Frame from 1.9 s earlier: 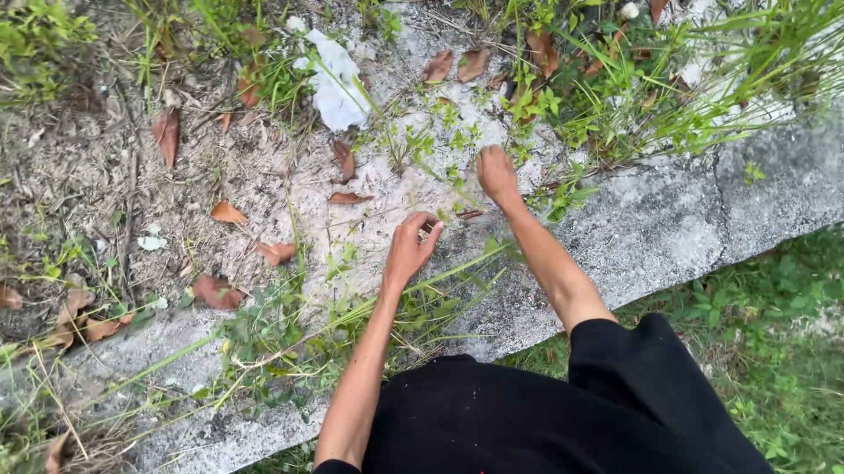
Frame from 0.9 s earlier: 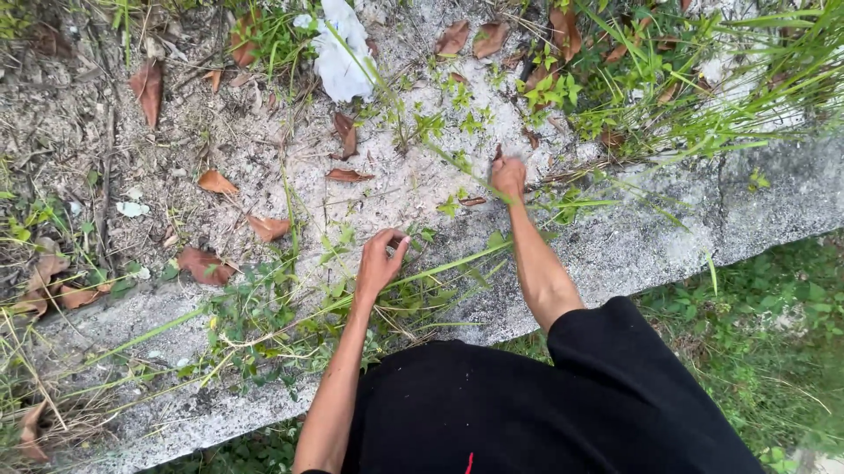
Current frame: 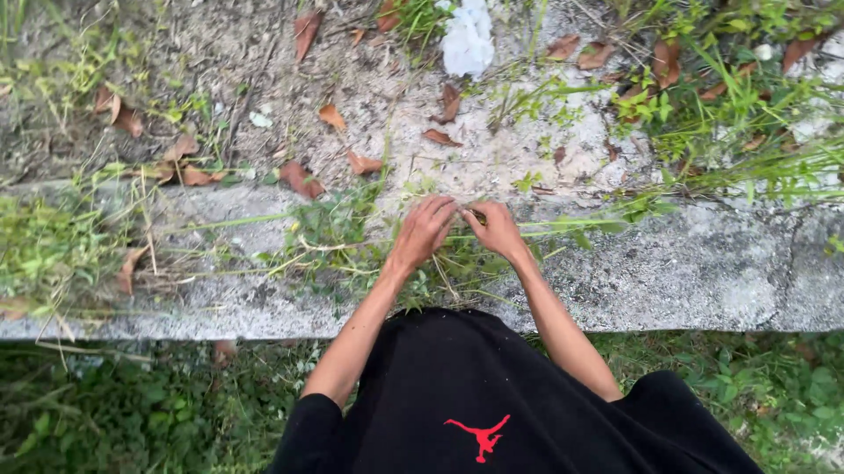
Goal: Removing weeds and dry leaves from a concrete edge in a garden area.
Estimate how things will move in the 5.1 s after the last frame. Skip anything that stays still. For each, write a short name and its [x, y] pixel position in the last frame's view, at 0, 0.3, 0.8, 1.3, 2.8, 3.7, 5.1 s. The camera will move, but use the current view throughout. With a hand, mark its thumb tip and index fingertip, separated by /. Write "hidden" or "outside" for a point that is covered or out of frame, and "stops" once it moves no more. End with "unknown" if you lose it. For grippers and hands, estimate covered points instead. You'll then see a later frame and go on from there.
small leafy green weed: [527, 182] [527, 182] [527, 182] [547, 178] hidden hidden hidden
left hand: [451, 223]/[453, 207] [415, 242]/[417, 233] [442, 234]/[442, 223] [473, 208]/[471, 200] [447, 217]/[443, 212] [464, 213]/[457, 203] [464, 208]/[469, 203]
right hand: [465, 215]/[466, 211] [431, 232]/[433, 226] [472, 201]/[480, 193] [526, 185]/[526, 180] [528, 176]/[526, 181] [556, 150]/[562, 147] [506, 160]/[503, 155]

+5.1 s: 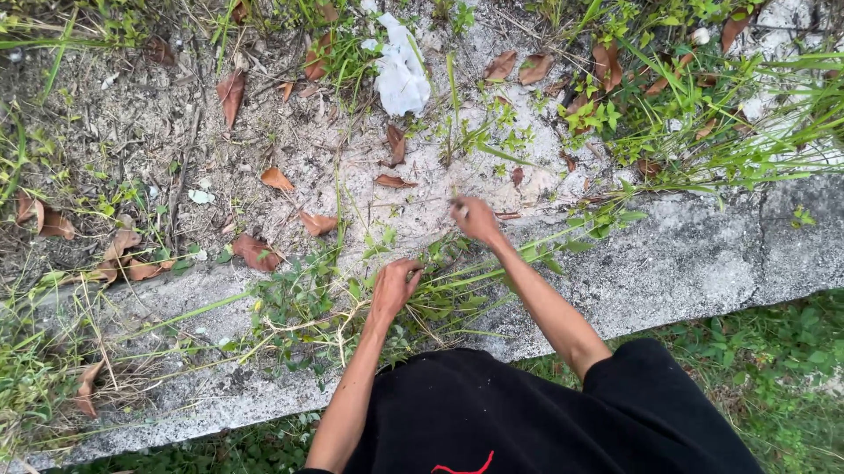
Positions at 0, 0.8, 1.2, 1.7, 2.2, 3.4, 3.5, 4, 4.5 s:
small green weed sprig: [516, 140] [516, 140] [516, 140] [516, 140] [516, 140] [516, 140] [516, 140] [537, 135] [496, 177]
left hand: [418, 273]/[423, 266] [411, 276]/[409, 264] [405, 278]/[409, 269] [401, 279]/[394, 267] [397, 282]/[394, 273] [389, 293]/[386, 282] [429, 269]/[427, 258] [482, 225]/[483, 212] [436, 254]/[433, 247]
right hand: [452, 210]/[448, 204] [460, 216]/[460, 223] [424, 242]/[424, 239] [461, 150]/[463, 154] [442, 244]/[441, 252] [448, 224]/[451, 223] [482, 197]/[485, 194] [516, 150]/[516, 148] [497, 181]/[499, 177]

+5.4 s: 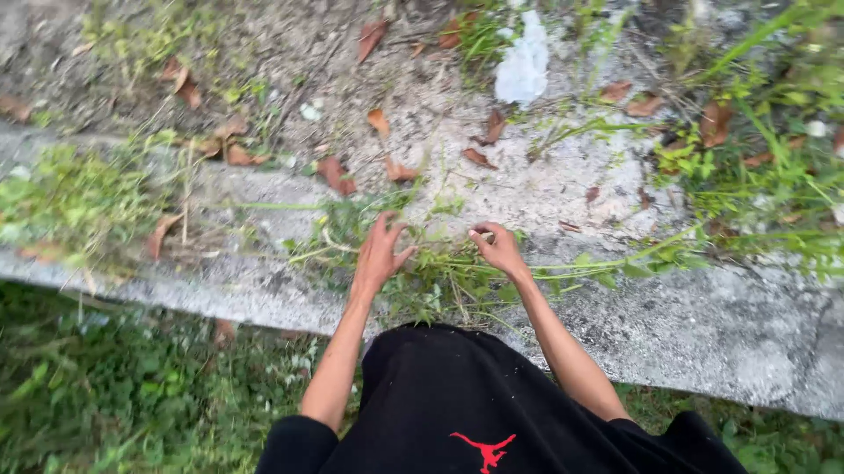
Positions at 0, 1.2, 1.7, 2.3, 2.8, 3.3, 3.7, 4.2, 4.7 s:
left hand: [412, 247]/[404, 226] [541, 177]/[538, 171] [462, 232]/[466, 223] [394, 244]/[391, 239] [485, 199]/[484, 190] [558, 156]/[556, 149] [518, 180]/[517, 176] [502, 204]/[502, 197] [452, 218]/[451, 207]
right hand: [471, 234]/[472, 231] [585, 151]/[586, 158] [473, 227]/[471, 231] [425, 247]/[421, 236] [532, 186]/[531, 185] [626, 120]/[631, 110] [642, 115]/[642, 120] [616, 150]/[608, 158] [457, 215]/[453, 217]

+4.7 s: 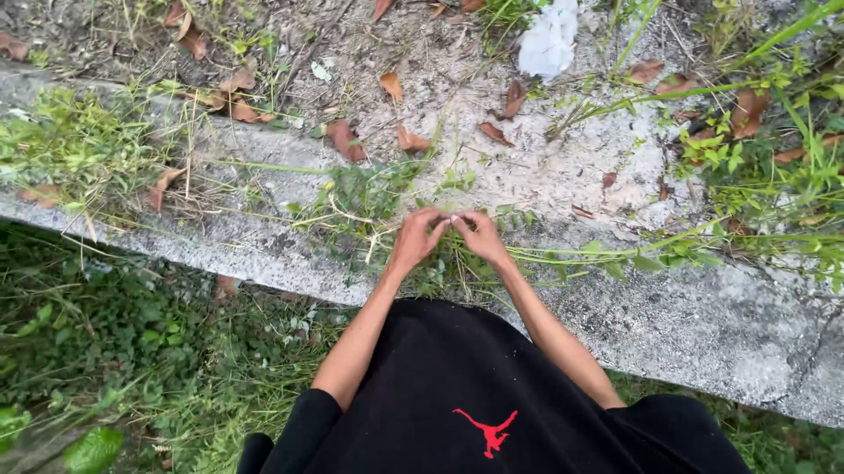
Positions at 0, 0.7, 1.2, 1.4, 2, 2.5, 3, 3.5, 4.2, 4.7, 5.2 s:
left hand: [447, 225]/[447, 213] [508, 198]/[509, 188] [526, 188]/[524, 183] [520, 192]/[520, 187] [487, 200]/[493, 177] [429, 207]/[430, 193] [541, 179]/[543, 174] [523, 184]/[523, 179] [473, 199]/[471, 193] [465, 189]/[461, 175] [465, 192]/[464, 184]
right hand: [453, 219]/[450, 220] [564, 169]/[560, 171] [648, 138]/[667, 125] [659, 136]/[662, 138] [483, 202]/[480, 204] [517, 198]/[513, 199] [643, 129]/[651, 118] [651, 133]/[648, 139] [494, 196]/[495, 207] [599, 122]/[600, 123] [627, 108]/[630, 107]

